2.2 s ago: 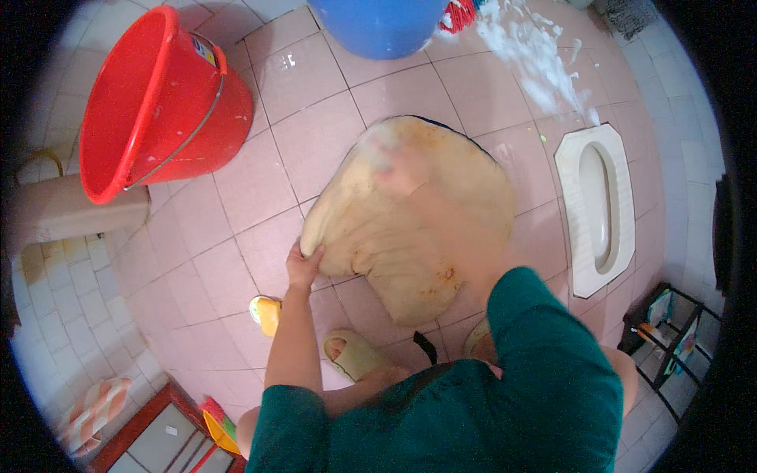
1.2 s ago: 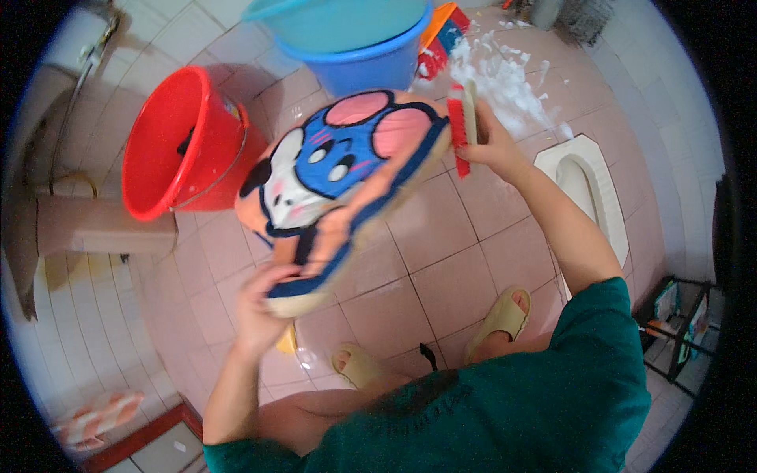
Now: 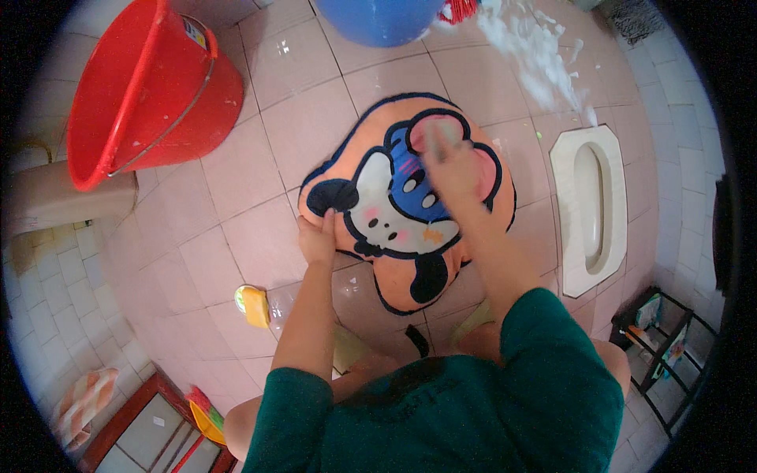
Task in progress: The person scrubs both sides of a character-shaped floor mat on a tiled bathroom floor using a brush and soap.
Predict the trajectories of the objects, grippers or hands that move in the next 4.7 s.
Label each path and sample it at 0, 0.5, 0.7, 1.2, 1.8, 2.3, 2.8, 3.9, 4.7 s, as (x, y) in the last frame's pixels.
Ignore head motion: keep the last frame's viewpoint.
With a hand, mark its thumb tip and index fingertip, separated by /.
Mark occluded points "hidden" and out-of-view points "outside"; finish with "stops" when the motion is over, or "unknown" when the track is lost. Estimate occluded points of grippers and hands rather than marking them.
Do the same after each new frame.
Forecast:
cartoon character floor mat: (408, 199) (406, 200) (407, 200) (414, 200) (404, 201) (383, 170) (385, 171) stops
scrub brush with red bristles: (438, 142) (395, 121) (327, 185) (328, 190) (438, 142) (370, 148) (452, 145) (349, 263) (495, 140)
left hand: (327, 213)/(308, 215) (332, 223)/(324, 218) (324, 232)/(318, 226) (325, 233)/(318, 229) (315, 234)/(307, 230) (349, 220)/(345, 228) (337, 225)/(336, 238) (327, 240)/(327, 248) (372, 232)/(354, 206)
right hand: (412, 159)/(413, 137) (382, 144)/(381, 121) (348, 202)/(332, 188) (340, 201)/(334, 187) (425, 172)/(416, 153) (375, 178)/(371, 148) (431, 173)/(432, 150) (387, 243)/(374, 220) (476, 155)/(484, 129)

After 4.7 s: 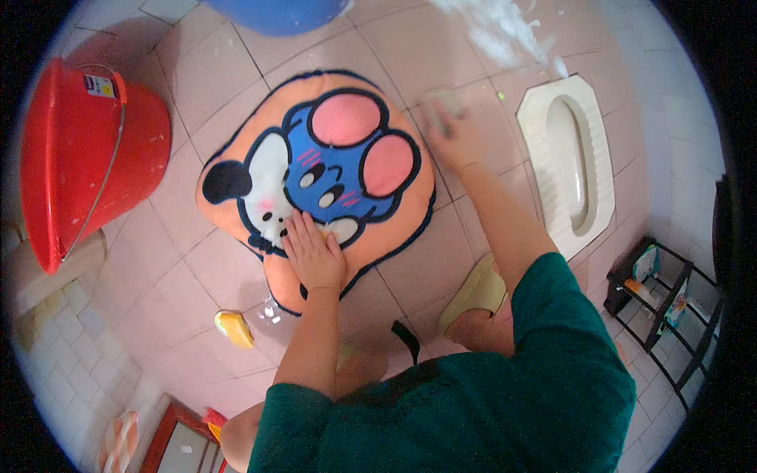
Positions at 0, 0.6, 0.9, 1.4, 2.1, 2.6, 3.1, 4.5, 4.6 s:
cartoon character floor mat: (319, 187) (319, 187) (318, 188) (298, 190) (306, 190) (329, 197) stops
scrub brush with red bristles: (441, 112) (529, 141) (436, 165) (524, 160) (370, 102) (359, 134) (262, 265) (302, 314) (299, 316)
yellow soap bar: (235, 329) (235, 329) (235, 329) (235, 329) (235, 329) (235, 329) (235, 329) (230, 242) (239, 234)
left hand: (327, 237)/(301, 216) (313, 238)/(290, 213) (355, 236)/(341, 211) (353, 218)/(345, 194) (387, 254)/(386, 225) (410, 270)/(413, 240) (339, 268)/(285, 272) (253, 238)/(241, 230) (261, 232)/(246, 223)
right hand: (423, 133)/(426, 103) (503, 149)/(515, 129) (421, 187)/(420, 155) (505, 162)/(521, 142) (371, 124)/(362, 95) (378, 147)/(365, 117) (298, 244)/(274, 241) (343, 291)/(317, 284) (337, 281)/(314, 269)

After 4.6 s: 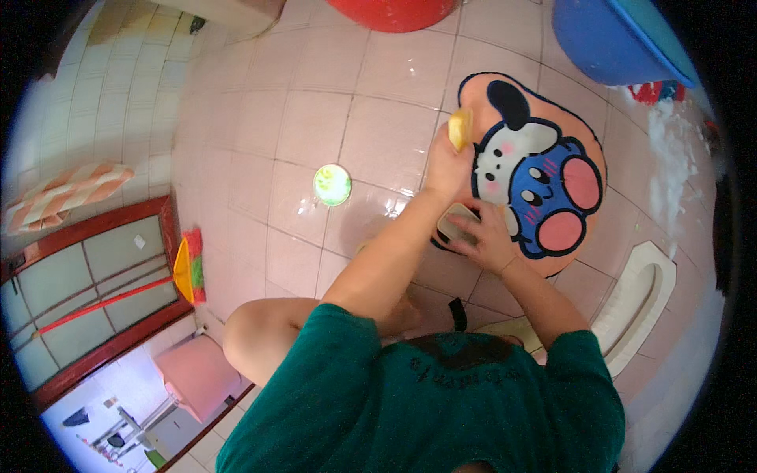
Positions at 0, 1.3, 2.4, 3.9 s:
scrub brush with red bristles: (458, 223) (491, 183) (491, 183) (479, 199)
yellow soap bar: (460, 128) (497, 98) (568, 170) (589, 226)
left hand: (463, 144)/(455, 128) (454, 183)/(457, 159) (452, 190)/(447, 155) (445, 206)/(435, 178)
right hand: (466, 231)/(463, 207) (490, 118)/(494, 105) (551, 175)/(556, 168) (579, 222)/(591, 213)

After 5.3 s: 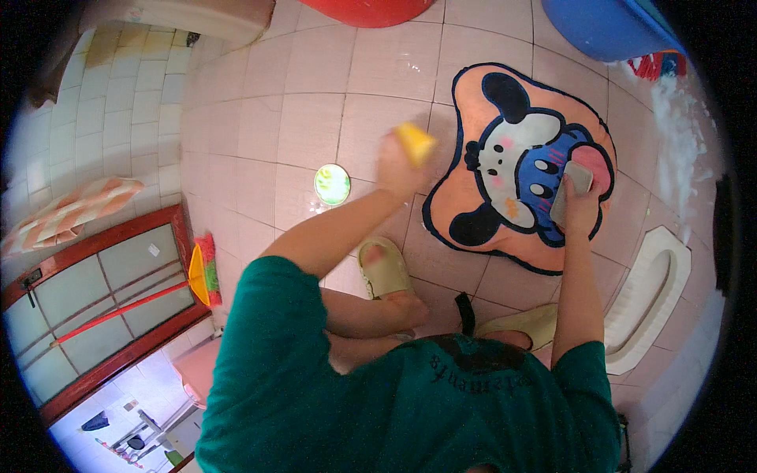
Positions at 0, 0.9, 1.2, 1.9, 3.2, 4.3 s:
cartoon character floor mat: (523, 168) (529, 173) (525, 181) (511, 188) (512, 196) (529, 164)
scrub brush with red bristles: (571, 193) (576, 185) (528, 156) (595, 152) (561, 101) (603, 131)
yellow soap bar: (414, 143) (337, 181) stops
left hand: (427, 160)/(405, 134) (475, 147)/(453, 146) (473, 169)/(460, 171) (449, 193)/(437, 198) (446, 160)/(432, 156) (473, 158)/(455, 158)
right hand: (569, 177)/(594, 183) (552, 192)/(585, 173) (501, 175)/(517, 149) (551, 170)/(555, 146) (527, 128)/(540, 109) (556, 135)/(567, 111)

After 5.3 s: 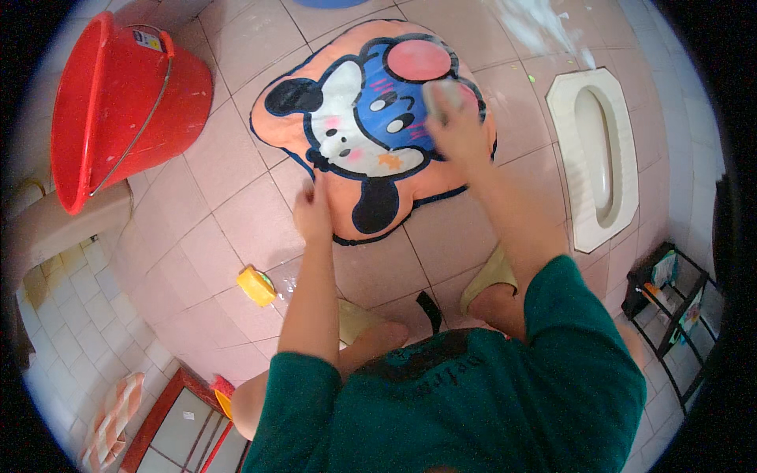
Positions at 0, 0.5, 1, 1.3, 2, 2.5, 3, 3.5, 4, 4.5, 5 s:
cartoon character floor mat: (376, 128) (370, 130) (363, 129) (362, 133) (364, 133) (371, 141) (375, 140) (378, 139) (377, 142) (372, 146) (366, 149)
scrub brush with red bristles: (444, 103) (456, 114) (465, 129) (417, 155) (478, 106) (307, 109) (268, 129) (256, 118) (258, 136) (292, 148) (328, 152)
left hand: (319, 179)/(320, 198) (321, 205)/(331, 207) (318, 205)/(326, 205) (305, 208)/(312, 211) (320, 213)/(313, 231) (369, 236)/(355, 238) (370, 239)/(364, 242) (375, 242)/(367, 250) (374, 242)/(362, 246) (361, 247)/(355, 245) (348, 257)/(351, 257)
right hand: (428, 128)/(426, 97) (435, 148)/(434, 115) (445, 157)/(446, 122) (414, 185)/(401, 162) (467, 124)/(463, 94) (324, 142)/(300, 133) (281, 145)/(259, 141) (268, 146)/(250, 135) (272, 160)/(256, 149) (310, 180)/(284, 169) (342, 181)/(321, 159)

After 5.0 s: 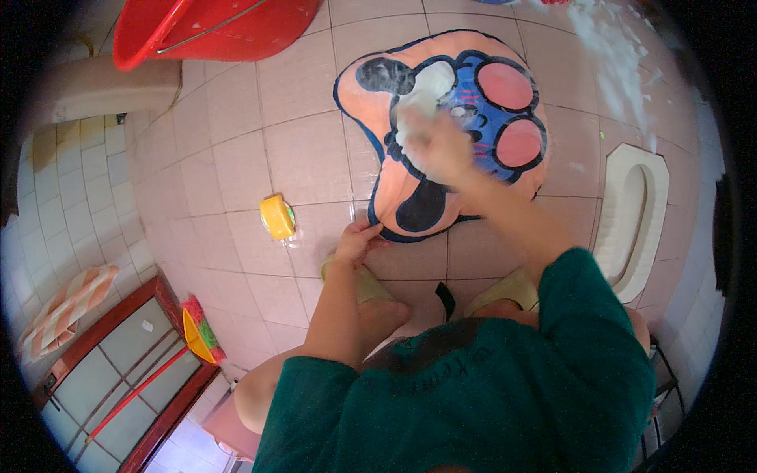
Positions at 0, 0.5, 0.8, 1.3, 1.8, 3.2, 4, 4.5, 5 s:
cartoon character floor mat: (442, 130) (449, 128) (447, 130) (438, 134) (442, 136) (467, 162) (469, 166) (463, 166) (441, 136)
scrub brush with red bristles: (415, 115) (462, 127) (436, 169) (464, 155) (492, 150) (402, 92) (497, 64) (529, 88) (436, 144)
left hand: (383, 222)/(385, 223) (391, 214)/(396, 208) (392, 206)/(396, 191) (371, 215)/(373, 201) (398, 204)/(383, 192) (394, 174)/(385, 170) (393, 176)/(378, 175) (379, 171)/(363, 166) (419, 153)/(403, 119)
right hand: (416, 147)/(406, 118) (446, 157)/(450, 121) (444, 200)/(432, 170) (457, 192)/(446, 167) (487, 186)/(479, 156) (414, 127)/(406, 98) (481, 81)/(482, 57) (514, 103)/(517, 79) (449, 161)/(436, 132)

